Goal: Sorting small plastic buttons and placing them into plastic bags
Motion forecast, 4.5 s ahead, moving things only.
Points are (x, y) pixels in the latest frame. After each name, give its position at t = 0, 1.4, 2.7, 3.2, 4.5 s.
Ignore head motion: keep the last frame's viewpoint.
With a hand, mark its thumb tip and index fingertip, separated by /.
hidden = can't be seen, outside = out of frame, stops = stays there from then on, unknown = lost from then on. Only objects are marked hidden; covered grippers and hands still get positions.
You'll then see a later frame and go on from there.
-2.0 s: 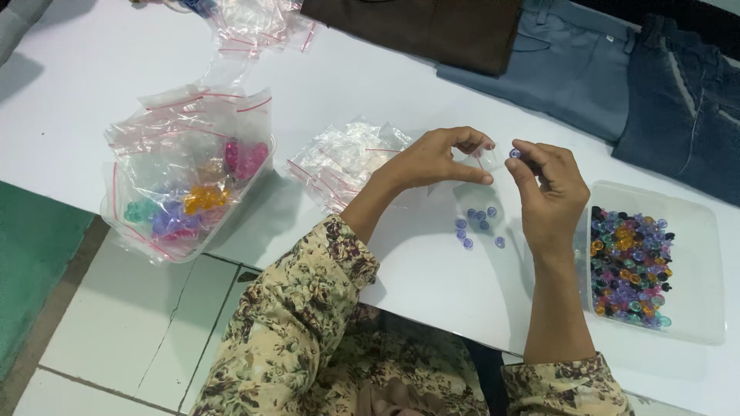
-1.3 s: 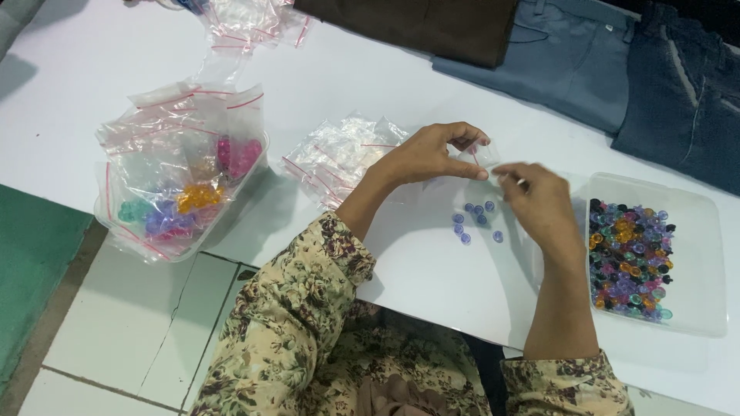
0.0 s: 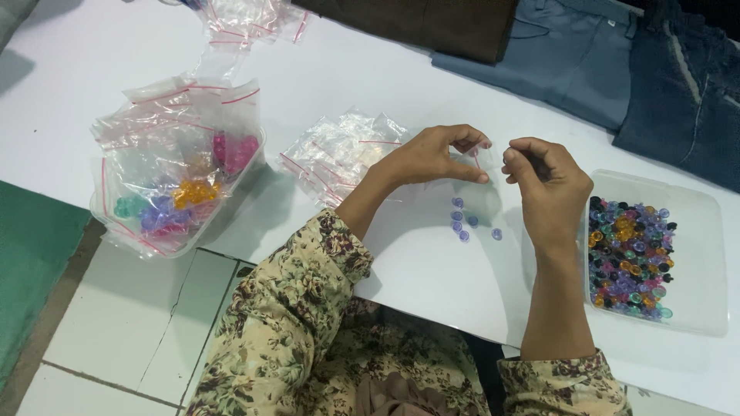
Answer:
small clear zip bag: (476, 159) (474, 142) (475, 158) (475, 156) (472, 161)
purple button: (473, 221) (473, 221) (473, 221) (473, 221) (502, 156)
left hand: (485, 183)/(487, 147) (485, 162)/(485, 123) (488, 180)/(492, 142) (484, 175)/(488, 145) (485, 181)/(489, 147)
right hand: (509, 151)/(511, 146) (458, 207)/(452, 201) (505, 146)/(507, 137) (510, 164)/(508, 159) (498, 160)/(501, 145)

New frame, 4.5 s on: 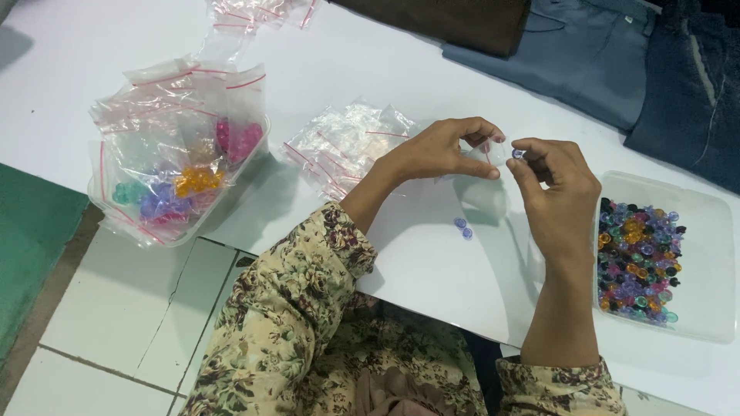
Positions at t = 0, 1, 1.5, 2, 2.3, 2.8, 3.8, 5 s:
small clear zip bag: (483, 157) (480, 128) (482, 141) (485, 160) (483, 161) (480, 162) (515, 139) (516, 152)
purple button: (467, 232) (467, 228) (492, 187) (526, 160) hidden hidden hidden hidden
left hand: (497, 178)/(501, 143) (492, 146)/(491, 108) (495, 162)/(496, 122) (499, 180)/(506, 147) (498, 180)/(506, 148) (502, 139)/(520, 131) (499, 144)/(504, 151) (510, 162)/(507, 156)
right hand: (512, 156)/(515, 142) (457, 236)/(454, 211) (494, 196)/(490, 182) (524, 161)/(525, 153) (522, 162)/(523, 149) (548, 145)/(553, 132) (520, 141)/(521, 150) (515, 141)/(523, 142)

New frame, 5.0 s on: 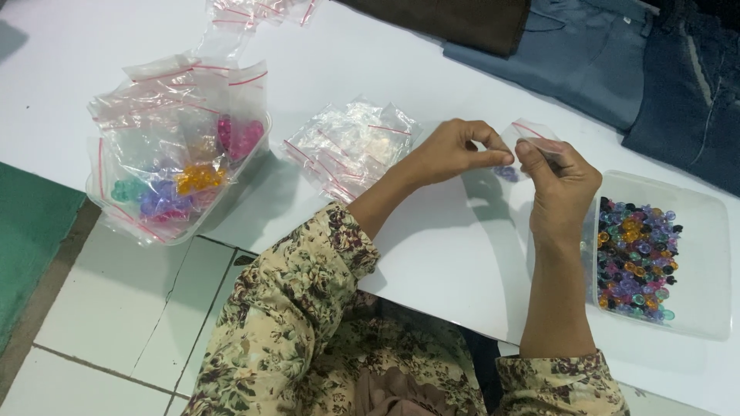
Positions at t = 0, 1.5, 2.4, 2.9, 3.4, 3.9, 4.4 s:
small clear zip bag: (517, 151) (462, 156) (189, 107) (228, 111) stops
left hand: (512, 161)/(508, 155) (479, 139)/(477, 140) (115, 45)/(107, 47) (181, 95)/(98, 43) (562, 216)/(581, 185) (604, 208)/(603, 213) (624, 210)/(624, 215)
right hand: (516, 140)/(524, 141) (456, 185)/(455, 174) (206, 94)/(202, 78) (233, 106)/(224, 71) (569, 211)/(575, 192) (637, 253)/(633, 233) (649, 252)/(637, 235)

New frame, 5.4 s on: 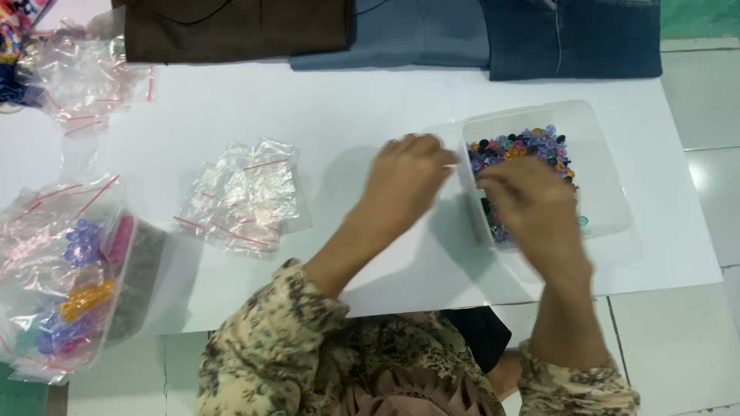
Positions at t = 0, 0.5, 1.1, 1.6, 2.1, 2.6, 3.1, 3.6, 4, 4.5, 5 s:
green button: hidden hidden (500, 175) (368, 212) (370, 217) stops
green button: hidden hidden (515, 173) (399, 218) (391, 221) (385, 224) stops
green button: hidden hidden hidden hidden hidden hidden hidden (454, 227) (393, 225) hidden hidden
left hand: (446, 172)/(452, 163) (506, 166)/(512, 173) (481, 165)/(483, 179) (367, 217)/(366, 206) (427, 199)/(425, 189) (503, 188)/(511, 192) (497, 175)/(506, 190) (413, 218)/(412, 208) (367, 217)/(367, 208) (484, 177)/(491, 181) (484, 169)/(489, 173)
right hand: (480, 181)/(479, 176) (543, 170)/(530, 174) (523, 179)/(518, 166) (400, 223)/(398, 212) (446, 220)/(445, 209) (552, 189)/(534, 189) (550, 187)/(530, 182) (449, 237)/(450, 221) (390, 231)/(386, 216) (517, 192)/(516, 188) (506, 199)/(514, 187)

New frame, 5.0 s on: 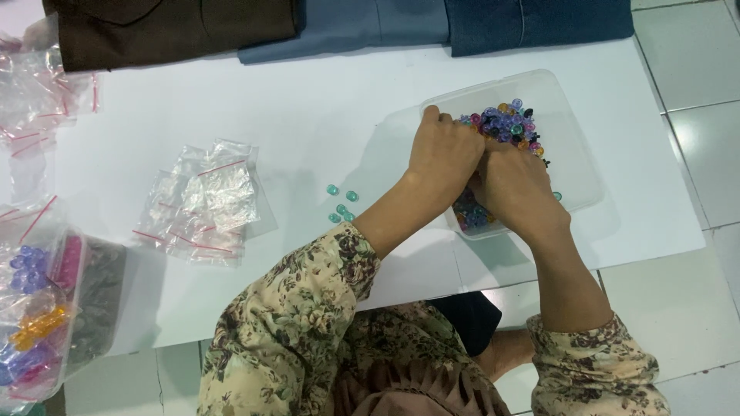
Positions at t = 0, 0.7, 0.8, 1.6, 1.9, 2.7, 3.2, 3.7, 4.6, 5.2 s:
small clear zip bag: hidden hidden hidden (230, 191) (230, 191) (230, 191) (230, 191) (230, 191) (217, 191) (302, 163)
green button: hidden (406, 149) (378, 171) (352, 190) (343, 196) (343, 196) hidden hidden hidden hidden
green button: hidden (450, 165) (424, 178) (377, 192) (363, 196) (363, 196) hidden hidden hidden hidden
green button: hidden hidden hidden hidden hidden hidden (420, 180) (344, 183) (301, 157) hidden
left hand: (449, 151)/(454, 154) (389, 142)/(387, 149) (369, 167)/(366, 171) (433, 166)/(434, 157) (456, 178)/(465, 182) (450, 168)/(458, 172) (383, 166)/(383, 158) (339, 173)/(336, 165) (203, 199)/(189, 181) (297, 169)/(290, 166)
right hand: (474, 180)/(482, 167) (453, 168)/(451, 156) (423, 182)/(427, 171) (474, 183)/(476, 172) (497, 186)/(492, 188) (491, 188)/(489, 183) (418, 185)/(418, 169) (349, 187)/(346, 174) (218, 174)/(217, 167) (296, 176)/(288, 157)

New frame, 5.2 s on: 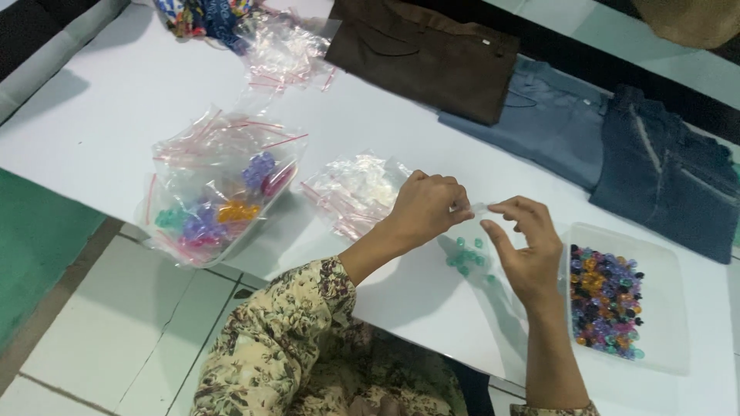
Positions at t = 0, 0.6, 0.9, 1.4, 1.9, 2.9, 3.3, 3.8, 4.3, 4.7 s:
small clear zip bag: (474, 211) (479, 221) (476, 223) (472, 199) (469, 199) (471, 217) (471, 218) (470, 219) (459, 192) (463, 198)
left hand: (466, 213)/(462, 208) (482, 246)/(482, 216) (486, 255)/(497, 208) (478, 221)/(483, 182) (474, 223)/(478, 182) (477, 241)/(485, 202) (478, 240)/(485, 201) (477, 241)/(485, 201) (467, 214)/(469, 175) (471, 220)/(473, 181)
right hand: (484, 219)/(491, 204) (476, 235)/(483, 236) (483, 239)/(482, 238) (492, 210)/(495, 192) (473, 242)/(474, 231) (498, 222)/(500, 210) (499, 224)/(506, 207) (495, 225)/(498, 209) (480, 243)/(468, 222) (461, 248)/(456, 241)

